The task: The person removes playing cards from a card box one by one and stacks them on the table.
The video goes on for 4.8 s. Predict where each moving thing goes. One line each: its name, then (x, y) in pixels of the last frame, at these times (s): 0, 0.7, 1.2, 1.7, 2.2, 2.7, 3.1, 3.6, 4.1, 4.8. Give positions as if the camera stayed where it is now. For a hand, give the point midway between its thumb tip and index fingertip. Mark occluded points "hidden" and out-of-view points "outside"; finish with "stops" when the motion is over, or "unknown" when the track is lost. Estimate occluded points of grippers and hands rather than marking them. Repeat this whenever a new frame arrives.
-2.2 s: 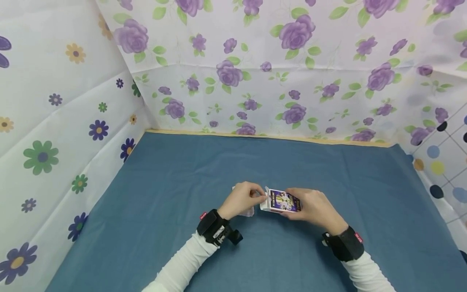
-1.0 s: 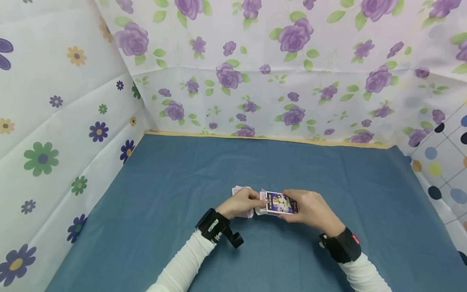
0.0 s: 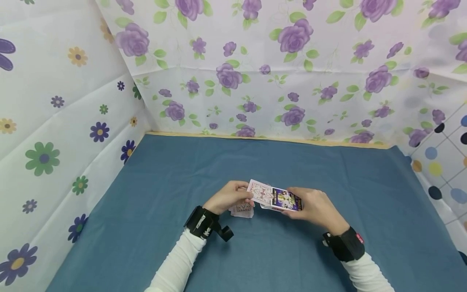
red-backed playing card: (260, 193) (245, 183) (239, 196) (240, 199) (240, 201) (245, 209) stops
left hand: (251, 193) (234, 174) (231, 181) (232, 185) (232, 187) (234, 183) (263, 199) (263, 204) (257, 200) (247, 193)

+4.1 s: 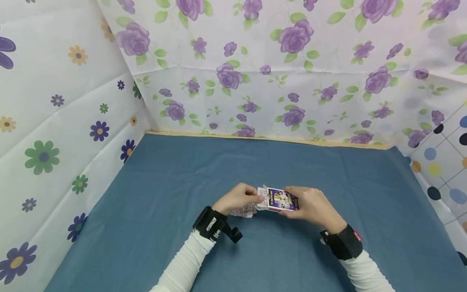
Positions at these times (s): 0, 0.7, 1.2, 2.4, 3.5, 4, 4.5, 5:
red-backed playing card: (263, 196) (257, 193) (252, 186) (243, 201) (243, 209) stops
left hand: (257, 200) (247, 192) (238, 181) (234, 186) (258, 192) (259, 204) (259, 202) (253, 201)

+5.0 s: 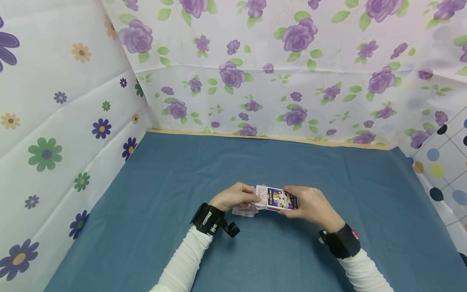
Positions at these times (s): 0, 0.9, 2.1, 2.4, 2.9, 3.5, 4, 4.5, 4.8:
red-backed playing card: (262, 195) (253, 187) (242, 197) (243, 199) (242, 208) stops
left hand: (255, 200) (241, 187) (234, 184) (234, 185) (245, 181) (259, 199) (259, 201) (256, 198) (252, 195)

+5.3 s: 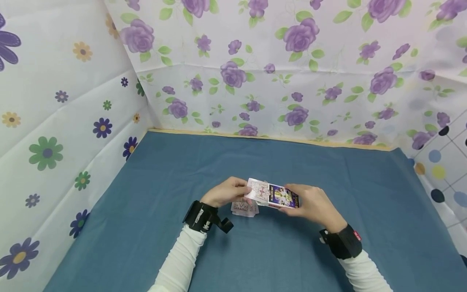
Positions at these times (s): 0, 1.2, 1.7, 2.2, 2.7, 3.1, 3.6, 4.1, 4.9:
red-backed playing card: (258, 191) (246, 192) (244, 200) (246, 209) (246, 209) (246, 209) (246, 209) (246, 209) hidden
red-backed playing card: hidden hidden hidden hidden hidden (268, 198) (265, 198) (256, 186) (244, 192)
left hand: (247, 191) (235, 182) (234, 188) (253, 186) (263, 202) (264, 203) (255, 195) (245, 180) (235, 179)

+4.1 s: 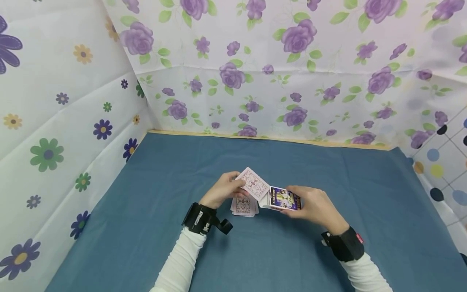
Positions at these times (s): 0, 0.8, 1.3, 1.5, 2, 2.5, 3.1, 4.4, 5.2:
red-backed playing card: (253, 184) (242, 190) (244, 196) (244, 197) (246, 203) stops
red-backed playing card: hidden hidden hidden hidden hidden hidden hidden (263, 191) (257, 182)
left hand: (244, 180) (234, 179) (235, 183) (234, 184) (234, 183) (242, 179) (261, 203) (258, 194) (245, 180)

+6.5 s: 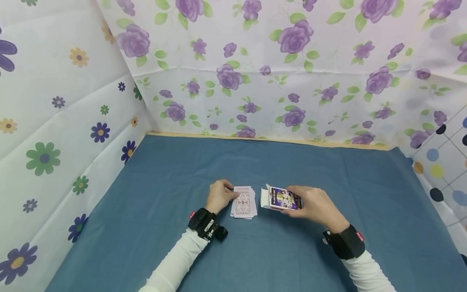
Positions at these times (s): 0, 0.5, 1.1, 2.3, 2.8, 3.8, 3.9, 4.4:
red-backed playing card: hidden hidden hidden (258, 197) (253, 186) (241, 199) (241, 202) (247, 203)
left hand: (233, 189) (255, 190) (260, 199) (254, 199) (243, 185) (233, 188) (234, 190) (235, 194)

